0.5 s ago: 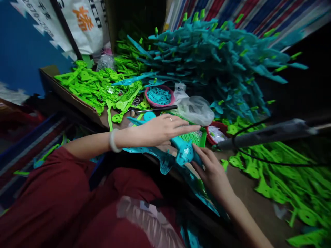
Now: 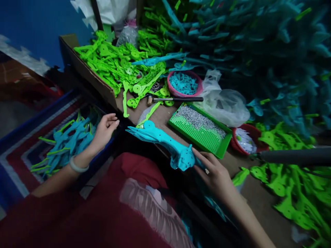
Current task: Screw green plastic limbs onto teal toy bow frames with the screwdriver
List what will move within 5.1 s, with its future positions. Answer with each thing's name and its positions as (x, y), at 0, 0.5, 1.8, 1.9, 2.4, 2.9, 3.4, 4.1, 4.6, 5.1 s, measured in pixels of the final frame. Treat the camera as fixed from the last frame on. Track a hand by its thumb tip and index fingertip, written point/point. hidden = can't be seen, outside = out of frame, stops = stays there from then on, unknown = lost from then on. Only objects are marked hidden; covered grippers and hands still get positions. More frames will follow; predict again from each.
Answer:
teal toy bow frame: (184, 157) (183, 159) (184, 149) (182, 149) (181, 148) (186, 151) (188, 153) (211, 165) (215, 161) (213, 158)
green limb with clear blade: hidden hidden hidden hidden hidden hidden (249, 188) (249, 188) (256, 187) (252, 181)
green limb with clear blade: (151, 112) (151, 112) (155, 114) (155, 113) (156, 113) (159, 111) stops
left hand: (120, 121)/(116, 116) (139, 133)/(140, 133) (146, 140)/(149, 139) (147, 136)/(149, 138) (145, 135)/(149, 132) (146, 147)/(154, 139) (193, 174)/(209, 173) (213, 183)/(223, 170) (202, 168)/(227, 171) (197, 165)/(222, 165)
right hand: (194, 163)/(190, 147) (194, 165)/(190, 149) (209, 169)/(203, 151) (207, 169)/(202, 151) (206, 171)/(199, 151) (214, 173)/(216, 163) (236, 219)/(239, 216) (258, 231)/(247, 215) (240, 208)/(244, 199) (244, 204)/(235, 201)

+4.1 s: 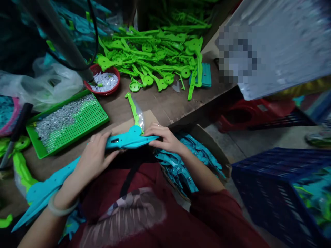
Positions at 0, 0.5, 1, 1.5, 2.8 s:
teal toy bow frame: (85, 160) (88, 149) (91, 144) (97, 136) (87, 162)
green limb with clear blade: (136, 114) (136, 108) (133, 108) (134, 107) (135, 117)
left hand: (119, 149)/(113, 132) (110, 147)/(113, 130) (108, 149)/(109, 130) (115, 148)/(125, 129) (130, 147)/(134, 140)
right hand: (147, 142)/(143, 137) (142, 134)/(138, 126) (140, 130)/(139, 134) (154, 122)/(148, 124) (142, 130)/(128, 123)

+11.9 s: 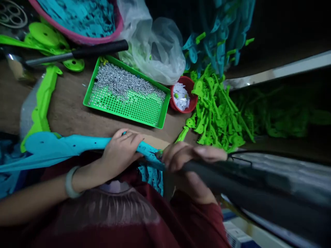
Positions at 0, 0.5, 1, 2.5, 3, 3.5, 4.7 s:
teal toy bow frame: (119, 145) (119, 144) (121, 146) (118, 153) (118, 154) (111, 154) (112, 155)
green limb with clear blade: (183, 134) (183, 134) (183, 134) (177, 143) (177, 142) (167, 149) (168, 144)
gray electric screwdriver: (185, 103) (200, 174) (194, 165) (252, 182) (237, 179) (237, 78) (265, 150)
left hand: (143, 148)/(144, 139) (140, 145)/(141, 144) (139, 145)/(141, 146) (159, 169)/(163, 166) (159, 170)/(161, 166) (156, 165)/(159, 163) (153, 171)/(158, 168)

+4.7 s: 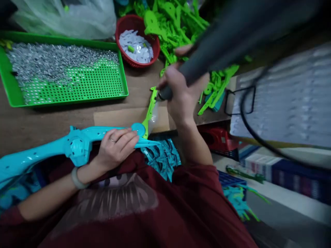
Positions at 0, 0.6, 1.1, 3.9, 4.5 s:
teal toy bow frame: (77, 146) (88, 154) (95, 163) (81, 148) (101, 148)
green limb with clear blade: (151, 112) (174, 126) (179, 130) (122, 125) (130, 112)
gray electric screwdriver: (222, 45) outside outside (201, 179) outside
left hand: (136, 143)/(139, 138) (128, 142)/(132, 141) (128, 165)/(124, 157) (138, 144)/(138, 138) (145, 139)/(150, 145)
right hand: (165, 68)/(173, 54) (148, 140)/(144, 130) (156, 159)/(144, 150) (144, 181)/(145, 163) (94, 17)/(105, 1)

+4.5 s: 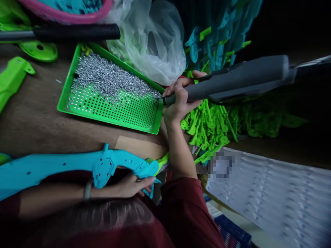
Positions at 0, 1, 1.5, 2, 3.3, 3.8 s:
teal toy bow frame: (104, 166) (104, 154) (102, 156) (109, 155) hidden (119, 162)
green limb with clear blade: (163, 161) (167, 163) (174, 157) hidden hidden hidden
gray electric screwdriver: (230, 81) (268, 128) (220, 228) (262, 191) (227, 211) (211, 203)
left hand: (156, 181)/(152, 183) (128, 166)/(133, 155) (128, 168)/(133, 156) (135, 165)/(138, 153) unknown
right hand: (183, 84)/(193, 76) (191, 111)/(198, 99) (155, 184)/(168, 182) (167, 165)/(186, 148) (153, 174)/(159, 176) (144, 181)/(156, 166)

